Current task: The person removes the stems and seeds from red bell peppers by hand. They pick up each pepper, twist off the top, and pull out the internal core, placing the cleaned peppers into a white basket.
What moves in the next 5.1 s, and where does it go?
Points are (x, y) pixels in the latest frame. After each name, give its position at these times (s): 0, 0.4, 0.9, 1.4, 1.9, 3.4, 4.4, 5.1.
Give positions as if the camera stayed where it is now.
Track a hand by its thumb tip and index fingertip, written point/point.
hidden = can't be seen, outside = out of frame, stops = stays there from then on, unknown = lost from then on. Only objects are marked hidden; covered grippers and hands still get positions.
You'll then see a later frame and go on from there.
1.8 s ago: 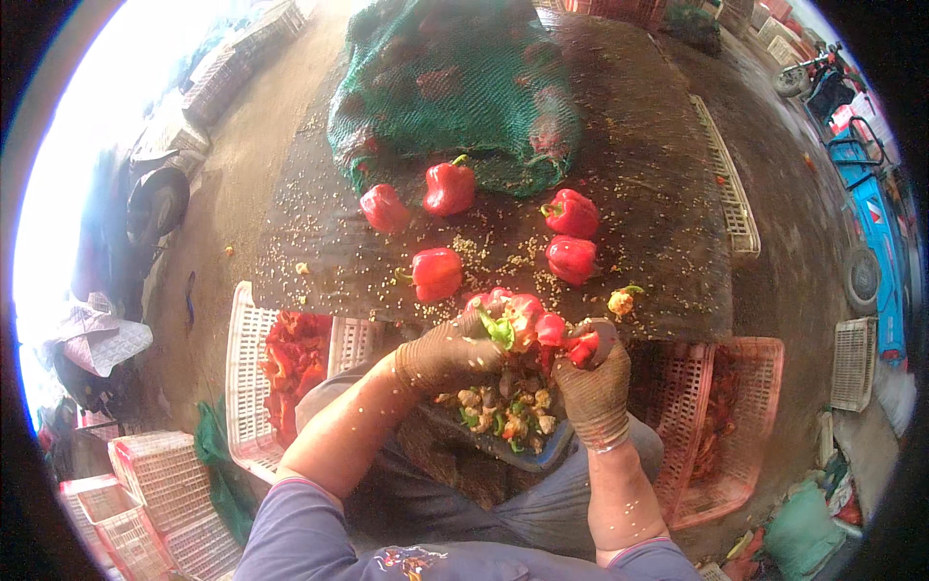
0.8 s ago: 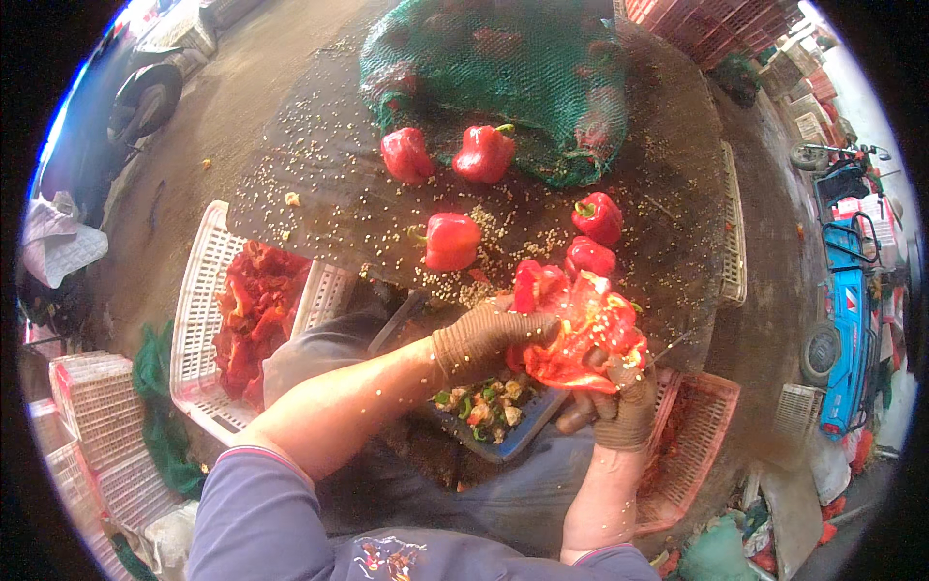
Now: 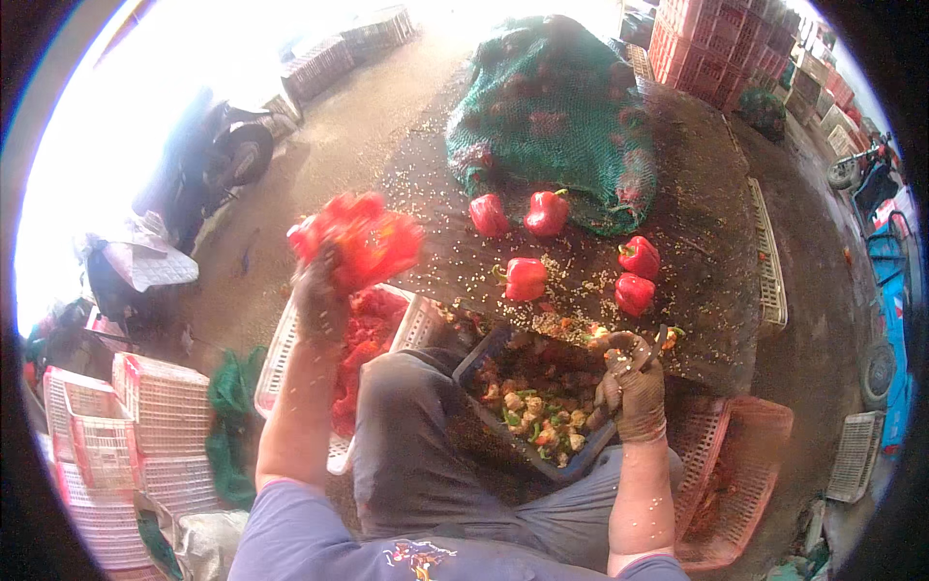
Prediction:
red bell pepper: (525, 279) (525, 279) (520, 268) (553, 286) (572, 327) (574, 317) (542, 263) (592, 332)
small curved knife: (639, 354) (633, 348) (603, 344) (607, 346) (588, 345) (578, 318) (574, 338) (607, 343)
left hand: (325, 245)/(332, 232) (447, 310)/(430, 266) (523, 280)/(508, 265) (564, 296)/(554, 272) (585, 364)/(562, 312) (585, 309)/(579, 293) (510, 235)/(549, 251) (584, 311)/(582, 318)
right hand: (608, 352)/(609, 342) (595, 355)/(596, 348) (581, 352)/(588, 335) (589, 351)/(595, 336) (572, 356)/(581, 337) (565, 346)/(573, 323) (570, 357)/(570, 345) (577, 361)/(610, 325)

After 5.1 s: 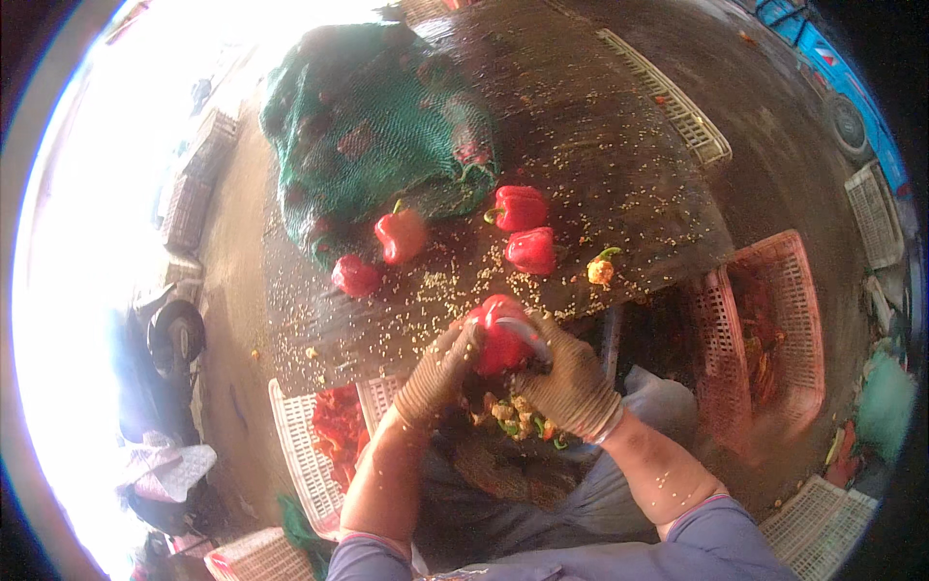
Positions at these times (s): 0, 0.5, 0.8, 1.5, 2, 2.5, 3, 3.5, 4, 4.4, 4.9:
red bell pepper: (501, 336) (510, 350) (529, 354) (525, 352) (610, 273) (521, 345) (531, 356) (512, 376) (550, 340) (506, 341) (310, 431)
small curved knife: (525, 336) (523, 341) (551, 341) (575, 302) (561, 305) (548, 308) (543, 335) (530, 339) (573, 290) (530, 305) (538, 331)
left hand: (477, 322)/(492, 317) (502, 331)/(503, 324) (523, 357)/(515, 323) (488, 334)/(522, 332) (382, 361)/(373, 347) (440, 432)/(422, 389) (541, 379)/(561, 357) (522, 446)/(525, 437) (512, 414)/(510, 344) (506, 384)/(491, 351) (313, 431)/(299, 428)
right hand: (502, 375)/(518, 313) (505, 384)/(522, 305) (509, 388)/(518, 320) (530, 367)/(534, 321) (605, 329)/(609, 298) (526, 365)/(528, 307) (506, 385)/(518, 336) (498, 399)/(500, 372) (562, 319)/(537, 315) (515, 328)/(499, 326) (515, 356)/(508, 354)

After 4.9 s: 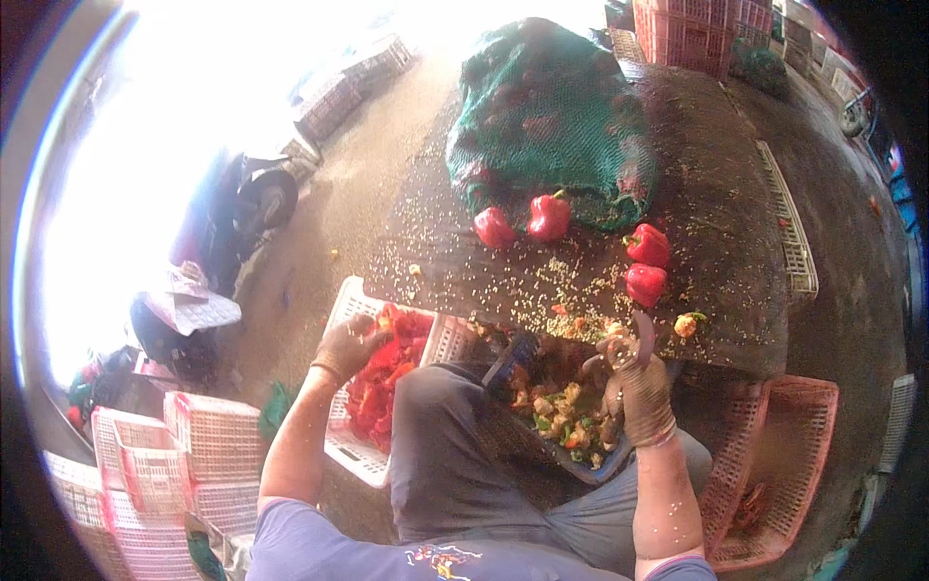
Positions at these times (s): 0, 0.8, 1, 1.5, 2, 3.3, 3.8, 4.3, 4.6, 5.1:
red bell pepper: (493, 227) (512, 267) (514, 296) (589, 313) (590, 324) (599, 351) (595, 373) (615, 353) (617, 341) (627, 350)
small curved knife: (643, 337) (610, 348) (616, 351) (618, 351) (610, 351) (620, 355) (661, 357) (659, 344) (663, 341) (670, 335)
left hand: (392, 329)/(375, 321) (522, 266)/(503, 245) (531, 296)/(523, 273) (600, 348)/(592, 297) (601, 352)/(600, 302) (601, 344)/(600, 353) (587, 378)/(607, 379) (602, 383)/(612, 358) (586, 329)/(580, 311) (384, 310)/(349, 274)
right hand: (621, 344)/(607, 347) (585, 361)/(592, 353) (593, 366)/(602, 342) (596, 359)/(604, 338) (591, 360)/(595, 339) (593, 377)/(609, 338) (609, 391)/(608, 363) (618, 366)/(620, 348) (642, 351)/(651, 332) (627, 349)/(639, 326)

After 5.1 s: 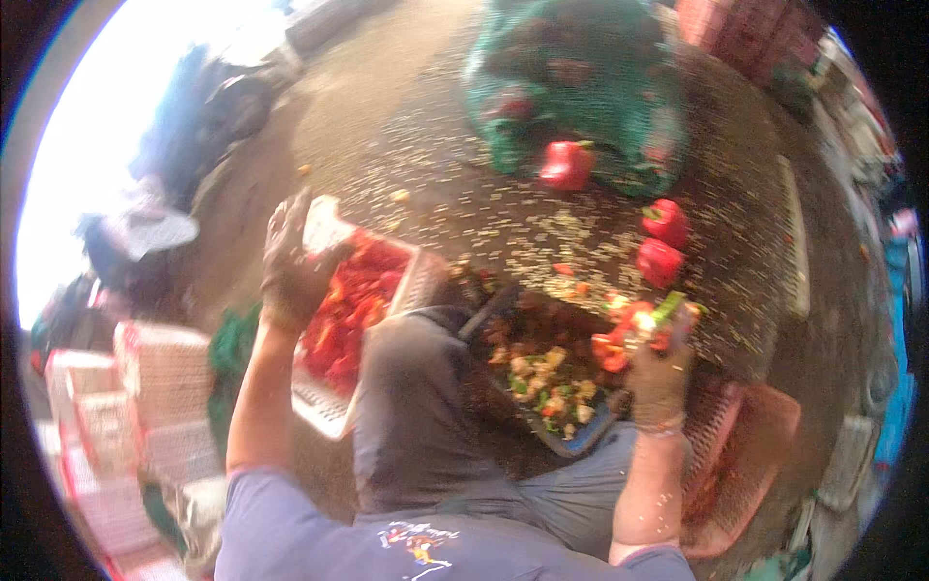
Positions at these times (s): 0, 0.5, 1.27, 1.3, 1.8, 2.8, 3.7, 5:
red bell pepper: (566, 164) (566, 164) (566, 164) (566, 164) (566, 164) (566, 164) (580, 201) (618, 291)
small curved knife: (682, 325) (645, 327) (649, 330) (649, 330) (685, 316) (653, 331) (629, 321) (624, 312)
left hand: (359, 241)/(320, 192) (644, 318)/(625, 334) (600, 352)/(613, 349) (595, 356)/(608, 353) (586, 340)/(608, 306) (462, 228)/(430, 162) (607, 196)/(582, 183) (636, 340)/(637, 263)
right hand: (636, 330)/(650, 307) (612, 335)/(633, 308) (603, 335)/(615, 318) (602, 335)/(613, 321) (639, 321)/(636, 312) (616, 339)/(609, 328) (603, 337)/(615, 308) (604, 331)/(613, 303)

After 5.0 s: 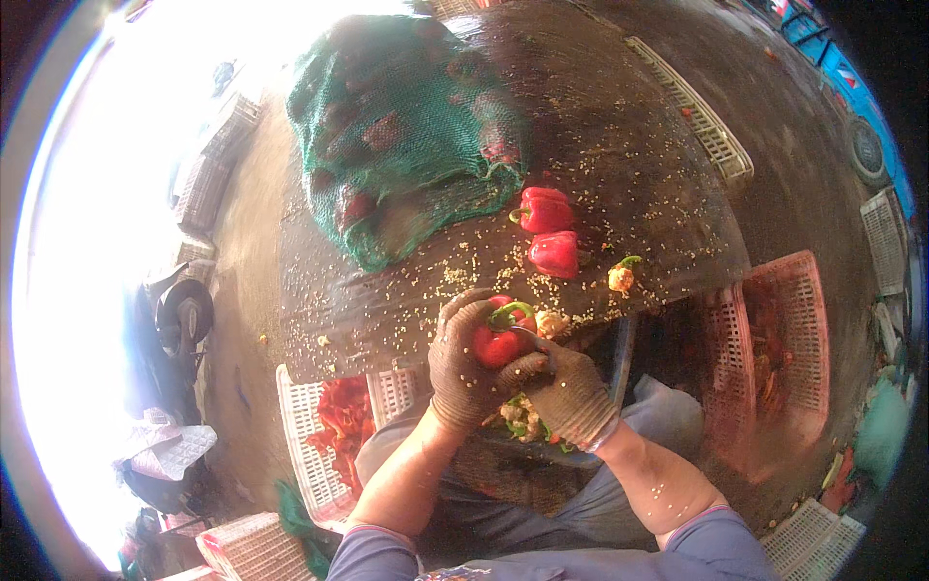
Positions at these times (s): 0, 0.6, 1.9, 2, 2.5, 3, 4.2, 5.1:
red bell pepper: (501, 333) (441, 299) (512, 371) (512, 360) (520, 337) (514, 380) (517, 370) (492, 349)
small curved knife: (528, 340) (522, 339) (567, 364) (564, 357) (539, 348) (522, 405) (580, 332) (572, 317)
left hand: (547, 364)/(494, 301) (404, 281)/(417, 265) (505, 381)/(490, 379) (502, 346)/(498, 360) (490, 335)/(519, 354) (531, 372)/(546, 358) (510, 398)/(515, 373) (479, 357)/(484, 326)
right hand: (518, 371)/(514, 338) (502, 361)/(502, 337) (529, 413)/(522, 366) (529, 397)/(523, 355) (527, 363)/(535, 315) (529, 388)/(526, 345) (535, 377)/(537, 353) (533, 359)/(529, 333)

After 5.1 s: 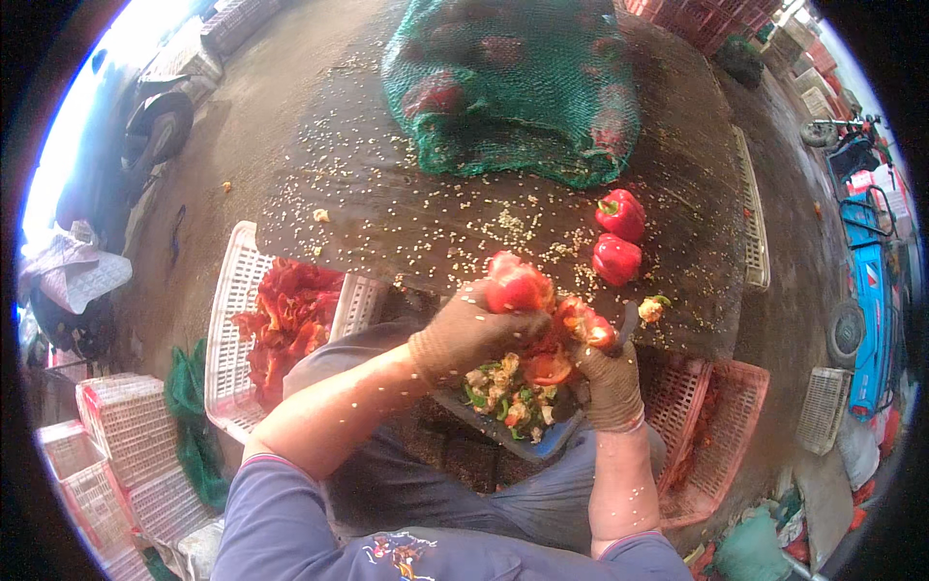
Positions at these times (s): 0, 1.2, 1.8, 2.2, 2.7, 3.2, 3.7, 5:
red bell pepper: (552, 320) (553, 366) (547, 359) (560, 381) (553, 324) (245, 322) hidden hidden
red bell pepper: (615, 259) (615, 259) (615, 259) (615, 259) (615, 259) (615, 259) (615, 259) (585, 308)
small curved knife: (627, 325) (610, 344) (600, 336) (618, 354) (607, 337) (648, 344) (672, 344) (591, 340)
left hand: (541, 322)/(545, 291) (529, 239)/(522, 242) (556, 326)/(561, 311) (518, 243)/(510, 230) (556, 341)/(555, 325) (254, 331)/(230, 297) (527, 300)/(524, 284) (600, 352)/(582, 274)
right hand: (575, 346)/(574, 318) (566, 375)/(554, 358) (555, 370)/(550, 347) (567, 386)/(555, 347) (554, 359)/(558, 339) (594, 354)/(588, 343) (633, 343)/(619, 339) (567, 343)/(568, 318)

